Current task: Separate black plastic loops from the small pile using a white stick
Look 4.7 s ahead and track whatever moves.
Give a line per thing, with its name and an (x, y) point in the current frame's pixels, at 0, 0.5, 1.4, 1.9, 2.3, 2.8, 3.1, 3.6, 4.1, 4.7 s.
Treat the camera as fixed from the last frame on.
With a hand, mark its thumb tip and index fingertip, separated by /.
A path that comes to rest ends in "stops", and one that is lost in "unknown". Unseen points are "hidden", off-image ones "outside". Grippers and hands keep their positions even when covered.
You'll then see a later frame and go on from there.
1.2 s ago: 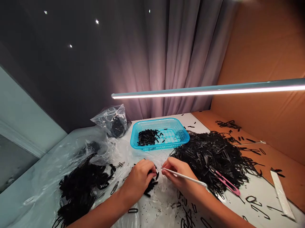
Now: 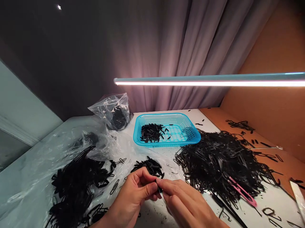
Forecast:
white stick: (167, 203) (185, 216) (201, 190) (185, 203) (195, 180) (191, 210) (187, 214) (180, 217) (182, 218) (177, 218)
black plastic loop piece: (159, 188) (155, 185) (155, 182) hidden hidden hidden hidden hidden hidden hidden
black plastic loop piece: hidden hidden hidden hidden (160, 184) (157, 181) (154, 187) (156, 188) (156, 190) (159, 191)
left hand: (159, 183)/(153, 184) (157, 181)/(153, 181) (154, 180)/(153, 174) (150, 178)/(155, 180) (160, 182)/(162, 179) (152, 175)/(151, 178) (155, 180)/(151, 183) (157, 186)/(151, 186) (156, 187)/(151, 187) (157, 190)/(152, 194)
right hand: (170, 202)/(162, 200) (170, 204)/(166, 202) (172, 173)/(175, 179) (167, 180)/(168, 185) (167, 183)/(172, 186) (169, 196)/(169, 198) (167, 200)/(165, 200) (167, 201)/(166, 203) (168, 204)/(167, 204) (171, 197)/(165, 200)

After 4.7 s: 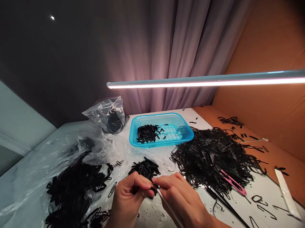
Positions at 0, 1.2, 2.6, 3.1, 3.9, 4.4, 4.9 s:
white stick: (172, 212) hidden (186, 197) (183, 204) (179, 207) (150, 193) (186, 201)
left hand: (153, 188)/(148, 192) (151, 185)/(145, 189) (148, 177)/(148, 168) (148, 177)/(149, 174) (149, 181)/(148, 179) stops
right hand: (165, 193)/(160, 196) (164, 203)/(160, 207) (157, 183)/(159, 186) (161, 191)/(160, 192) (160, 195)/(160, 195) (159, 196)/(153, 197) (165, 183)/(164, 186)

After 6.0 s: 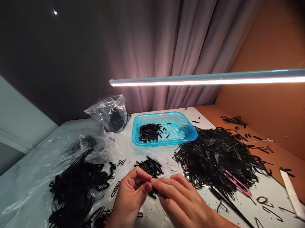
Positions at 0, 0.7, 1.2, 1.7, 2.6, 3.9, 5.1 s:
white stick: (189, 209) (196, 209) (190, 210) (190, 211) (191, 200) hidden (196, 184)
black plastic loop piece: (152, 183) (151, 187) (151, 189) (151, 189) (152, 189) hidden (154, 193)
left hand: (154, 182)/(149, 183) (152, 183)/(146, 183) (151, 184)/(146, 186) (151, 184)/(145, 186) (154, 186)/(145, 188) (154, 183)/(144, 186) (156, 188)/(151, 188)
right hand: (165, 202)/(159, 203) (166, 201)/(165, 200) (168, 205)/(165, 199) (168, 203)/(165, 199) (173, 182)/(169, 181) (166, 201)/(160, 204) (165, 194)/(166, 194)

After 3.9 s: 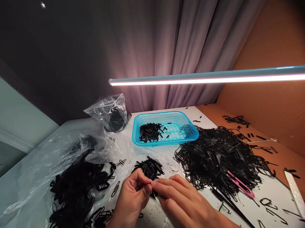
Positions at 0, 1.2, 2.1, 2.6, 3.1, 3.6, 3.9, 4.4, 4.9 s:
white stick: hidden (197, 186) (195, 183) (196, 183) (198, 185) (196, 183) (197, 185) (211, 173) (187, 179)
left hand: (154, 184)/(144, 186) (156, 189)/(151, 190) (156, 191)/(153, 193) (156, 192)/(153, 193) (155, 194)/(153, 194) (154, 193)/(153, 195) (156, 193)/(152, 192) (151, 188)/(148, 190) (156, 185)/(160, 178)
right hand: (166, 203)/(160, 205) (166, 195)/(167, 196) (166, 194)/(168, 196) (167, 194)/(169, 197) (167, 195)/(170, 197) (166, 195)/(171, 199) (168, 199)/(176, 200) (176, 169)/(182, 175) (168, 177)/(170, 179)

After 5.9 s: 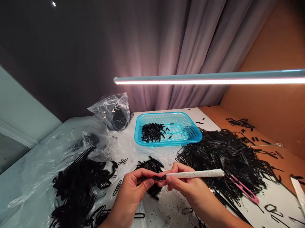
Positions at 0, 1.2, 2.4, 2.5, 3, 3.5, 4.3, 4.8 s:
white stick: (194, 174) (197, 207) (211, 206) (208, 208) (191, 211) (168, 205) (192, 194) (198, 181)
black plastic loop piece: (159, 179) (152, 182) (156, 186) (156, 186) (157, 186) (159, 187) hidden hidden
left hand: (157, 177)/(160, 176) (153, 177)/(154, 176) (157, 183)/(153, 183) (155, 182)/(153, 183) (156, 184)/(152, 186) (158, 184)/(153, 188) (144, 167)/(149, 169) (160, 183)/(161, 182)
right hand: (167, 177)/(172, 181) (170, 190)/(172, 193) (167, 185)/(169, 191) (166, 192)/(168, 195) (168, 199)/(169, 199) (171, 201)/(164, 199) (171, 187)/(171, 190) (168, 186)/(171, 190)

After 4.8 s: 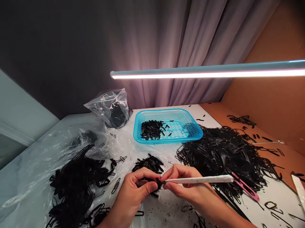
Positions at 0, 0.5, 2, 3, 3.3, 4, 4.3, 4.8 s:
white stick: (198, 180) (189, 212) (189, 217) outside (214, 187) (193, 196) (186, 199) (201, 175)
black plastic loop piece: (160, 184) (153, 182) (155, 187) (157, 193) (154, 193) hidden hidden hidden
left hand: (159, 182)/(160, 180) (153, 177)/(152, 181) (154, 184)/(149, 187) (158, 185)/(153, 191) (154, 184)/(151, 193) (153, 175)/(154, 167) (150, 174)/(153, 165) (157, 181)/(157, 168)
right hand: (168, 185)/(171, 188) (168, 196)/(167, 197) (168, 199)/(167, 202) (175, 198)/(166, 195) (178, 165)/(181, 170) (167, 177)/(167, 179) (164, 180)/(167, 184) (169, 177)/(174, 181)

